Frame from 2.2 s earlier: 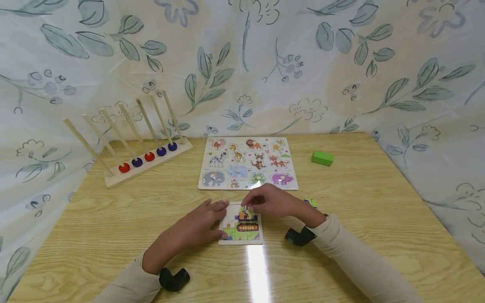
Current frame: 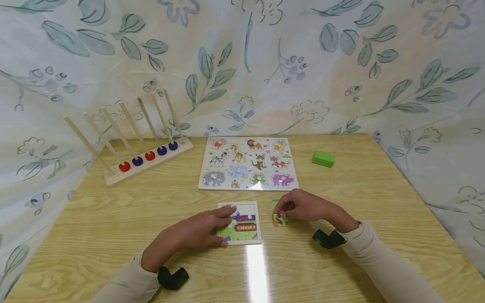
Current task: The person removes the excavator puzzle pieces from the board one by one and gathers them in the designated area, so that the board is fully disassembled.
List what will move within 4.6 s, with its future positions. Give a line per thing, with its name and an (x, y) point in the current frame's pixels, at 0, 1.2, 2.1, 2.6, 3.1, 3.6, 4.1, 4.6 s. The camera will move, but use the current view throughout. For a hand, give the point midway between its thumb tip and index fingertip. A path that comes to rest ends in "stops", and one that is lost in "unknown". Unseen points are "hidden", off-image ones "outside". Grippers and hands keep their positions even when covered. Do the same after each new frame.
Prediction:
right hand: (281, 216) (258, 212) (244, 211) (243, 211) (242, 214) (242, 213) (240, 213) (240, 221)

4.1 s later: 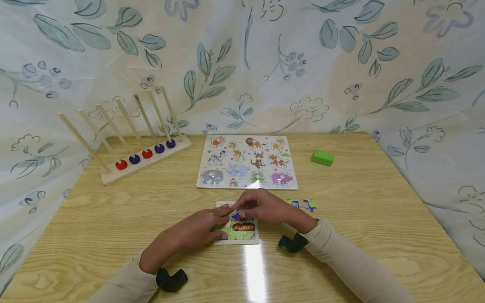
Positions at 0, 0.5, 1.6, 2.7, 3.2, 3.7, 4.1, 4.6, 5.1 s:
blue, green and red jigsaw piece: (237, 220) (238, 222) (245, 219) (274, 218) (284, 217) (294, 219) stops
right hand: (238, 212) (238, 220) (245, 211) (273, 210) (287, 210) (295, 213) stops

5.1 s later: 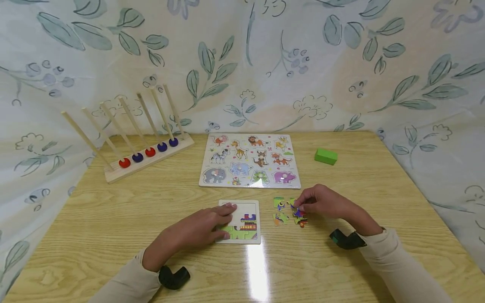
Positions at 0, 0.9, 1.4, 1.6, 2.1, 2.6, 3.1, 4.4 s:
right hand: (300, 209) (298, 206) (284, 206) (280, 205) (268, 206) (258, 209) (252, 210) (247, 209)

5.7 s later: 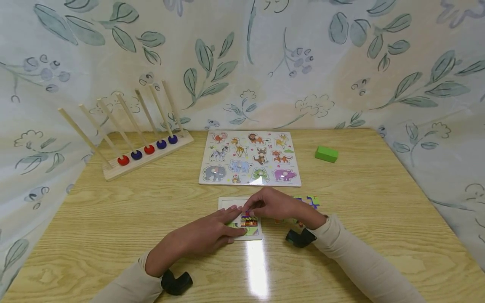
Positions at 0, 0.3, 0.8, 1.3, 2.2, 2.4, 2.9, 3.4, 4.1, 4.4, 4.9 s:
purple striped jigsaw piece: (249, 216) (252, 215) (261, 215) (273, 212) (288, 207) (296, 208) (309, 211) (313, 215) stops
right hand: (248, 214) (252, 213) (262, 212) (275, 210) (293, 205) (299, 206) (311, 208) (314, 213) (316, 211) (309, 208) (291, 204)

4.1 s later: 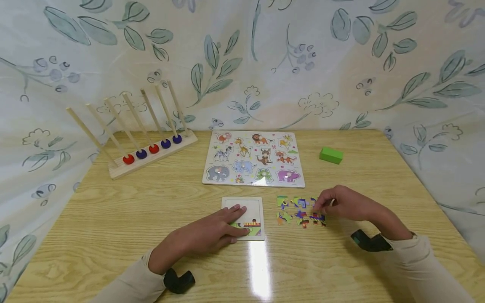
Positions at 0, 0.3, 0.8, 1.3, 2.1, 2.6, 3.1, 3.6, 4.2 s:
left hand: (244, 238) (243, 239) (240, 230) (226, 221) (228, 221) stops
right hand: (320, 212) (313, 209) (294, 205) (274, 210) (241, 217) (236, 218) (235, 223) (235, 220) (230, 222)

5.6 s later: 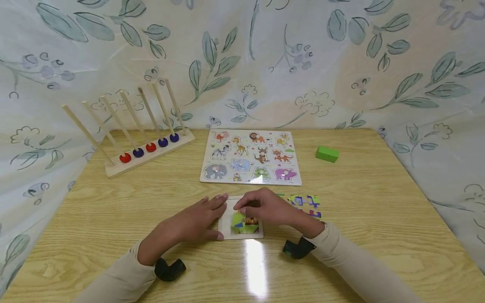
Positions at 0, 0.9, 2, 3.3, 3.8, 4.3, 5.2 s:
green jigsaw piece with blue corner: (238, 221) (264, 221) (283, 228) (285, 234) stops
left hand: (226, 222) (236, 227) unknown
right hand: (239, 211) (265, 213) (284, 221) (269, 219) (250, 219) (246, 219) (245, 222)

